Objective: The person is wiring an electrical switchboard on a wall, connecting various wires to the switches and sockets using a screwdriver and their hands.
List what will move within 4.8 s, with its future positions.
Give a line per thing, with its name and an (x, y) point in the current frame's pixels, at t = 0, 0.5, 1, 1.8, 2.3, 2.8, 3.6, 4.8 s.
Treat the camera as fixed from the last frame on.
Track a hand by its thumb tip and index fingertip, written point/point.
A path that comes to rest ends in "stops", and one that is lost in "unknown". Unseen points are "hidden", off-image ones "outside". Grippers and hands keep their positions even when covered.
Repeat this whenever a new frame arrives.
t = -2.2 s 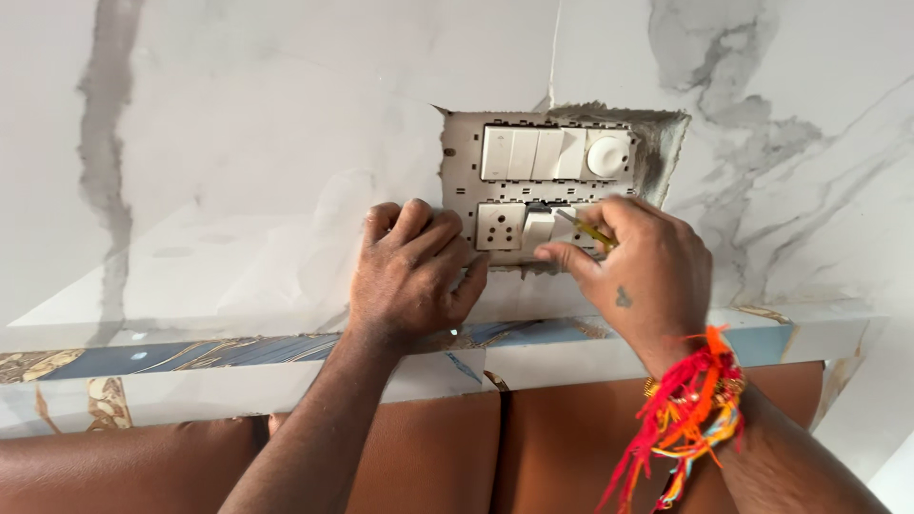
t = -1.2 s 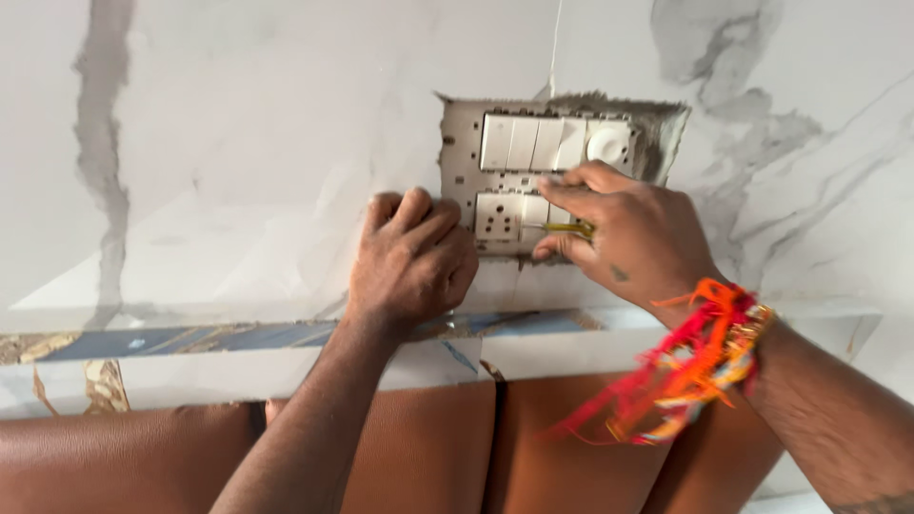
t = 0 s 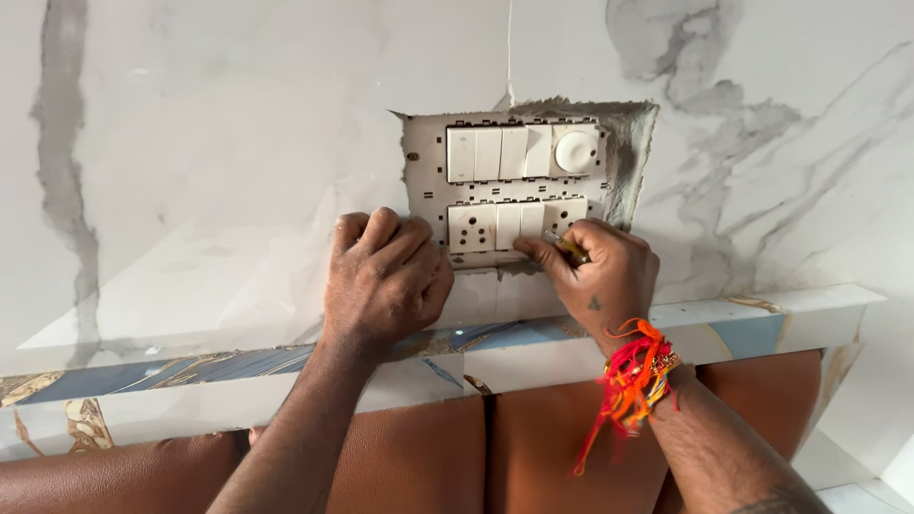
small yellow screwdriver: (568, 247) (563, 275) (550, 282) (577, 254) (578, 235) (571, 246) (566, 251) (577, 235)
left hand: (436, 249)/(431, 259) (443, 243)/(436, 259) (509, 336)/(458, 272) (501, 313)/(475, 261) (509, 275)/(477, 264) (489, 244)/(478, 278) stops
right hand: (515, 239)/(566, 257) (534, 247)/(547, 224) (517, 270)/(554, 208) (538, 235)/(568, 242) (540, 208)/(579, 248) (525, 219)/(574, 258) (519, 227)/(570, 259) (536, 212)/(579, 261)

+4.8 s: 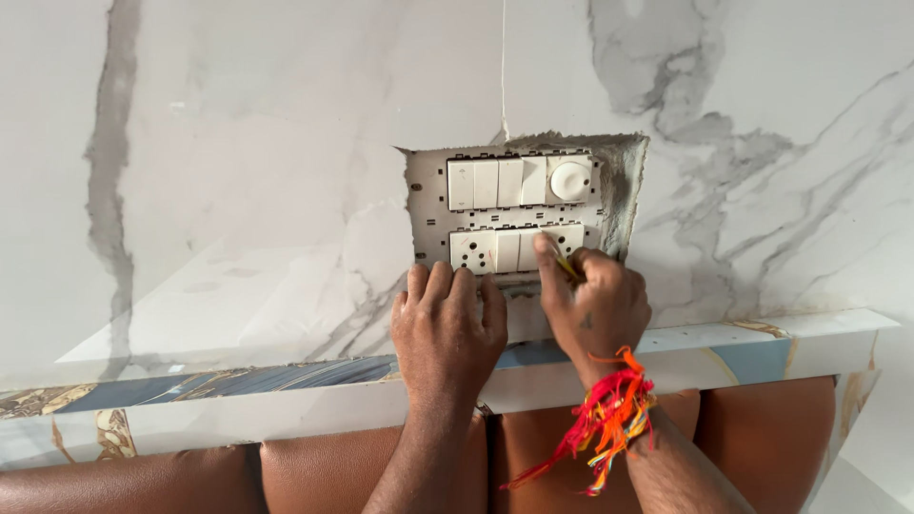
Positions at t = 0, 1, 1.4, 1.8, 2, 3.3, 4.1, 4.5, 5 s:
small yellow screwdriver: (566, 266) (565, 231) (557, 238) (549, 246) (537, 281) (538, 285) (557, 328) (563, 321) (564, 318)
right hand: (526, 244)/(569, 290) (530, 206)/(564, 262) (526, 169)/(546, 255) (507, 233)/(535, 267) (499, 279)/(543, 300) (502, 281)/(543, 301) (536, 313)/(545, 294) (539, 306)/(549, 294) (542, 306)/(551, 293)

